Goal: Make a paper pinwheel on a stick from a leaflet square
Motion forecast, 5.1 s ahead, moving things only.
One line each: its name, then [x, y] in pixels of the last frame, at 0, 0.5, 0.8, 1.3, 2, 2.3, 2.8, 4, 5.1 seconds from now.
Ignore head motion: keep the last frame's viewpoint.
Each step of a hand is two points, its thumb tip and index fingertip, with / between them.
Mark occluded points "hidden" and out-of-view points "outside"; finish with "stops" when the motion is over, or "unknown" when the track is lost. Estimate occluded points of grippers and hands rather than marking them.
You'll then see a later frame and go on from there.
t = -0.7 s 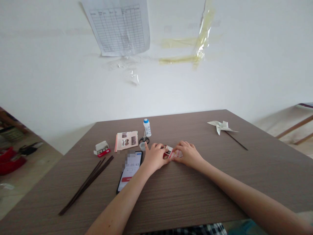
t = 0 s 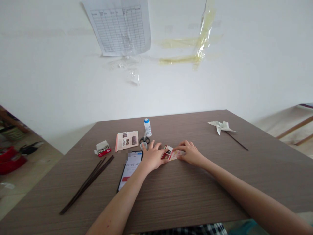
left hand: [167, 160]/[168, 151] [168, 160]/[167, 150] [168, 159]/[167, 149] [167, 160]/[167, 149] [167, 160]/[167, 149] [167, 160]/[167, 149] [168, 160]/[165, 148] [153, 165]/[162, 154] [163, 161]/[166, 152]
right hand: [178, 156]/[171, 151] [181, 156]/[171, 150] [184, 156]/[173, 150] [188, 157]/[175, 147] [172, 158]/[165, 151] [172, 155]/[167, 153] [171, 158]/[163, 151] [174, 156]/[166, 150] [173, 157]/[165, 150]

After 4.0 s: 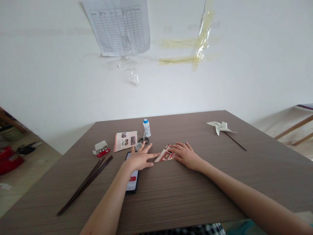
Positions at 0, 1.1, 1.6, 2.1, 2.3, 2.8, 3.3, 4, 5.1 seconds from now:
left hand: [151, 165]/[160, 155] [160, 161]/[164, 152] [153, 162]/[160, 152] [163, 162]/[168, 154] [163, 161]/[167, 158] [162, 160]/[167, 158] [162, 160]/[167, 157] [161, 162]/[166, 157] [161, 164]/[166, 157]
right hand: [172, 157]/[164, 151] [171, 157]/[163, 151] [172, 157]/[164, 151] [173, 157]/[168, 150] [173, 154]/[170, 153] [174, 150]/[170, 152] [173, 156]/[171, 152] [170, 171]/[167, 150] [175, 156]/[172, 154]

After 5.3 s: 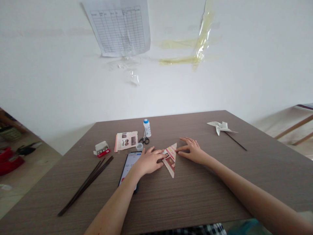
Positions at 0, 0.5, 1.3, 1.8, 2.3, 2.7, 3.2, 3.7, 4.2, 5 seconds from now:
printed leaflet square: [170, 159] [171, 159] [168, 158] [167, 157] [165, 154] [168, 155] [171, 150] [170, 151] [171, 152] [168, 152]
left hand: [162, 164]/[168, 157] [162, 165]/[169, 157] [162, 162]/[167, 157] [163, 164]/[165, 160] [167, 160]/[166, 161] [163, 163]/[163, 150] [161, 163]/[163, 148] [164, 161]/[166, 156] [160, 159]/[165, 154] [143, 139]/[142, 140]
right hand: [177, 153]/[174, 152] [179, 146]/[175, 144] [170, 166]/[168, 158] [173, 161]/[167, 160] [170, 160]/[170, 164] [174, 154]/[174, 159] [182, 149]/[179, 146] [178, 155]/[168, 153] [176, 159]/[169, 157] [171, 161]/[166, 156]

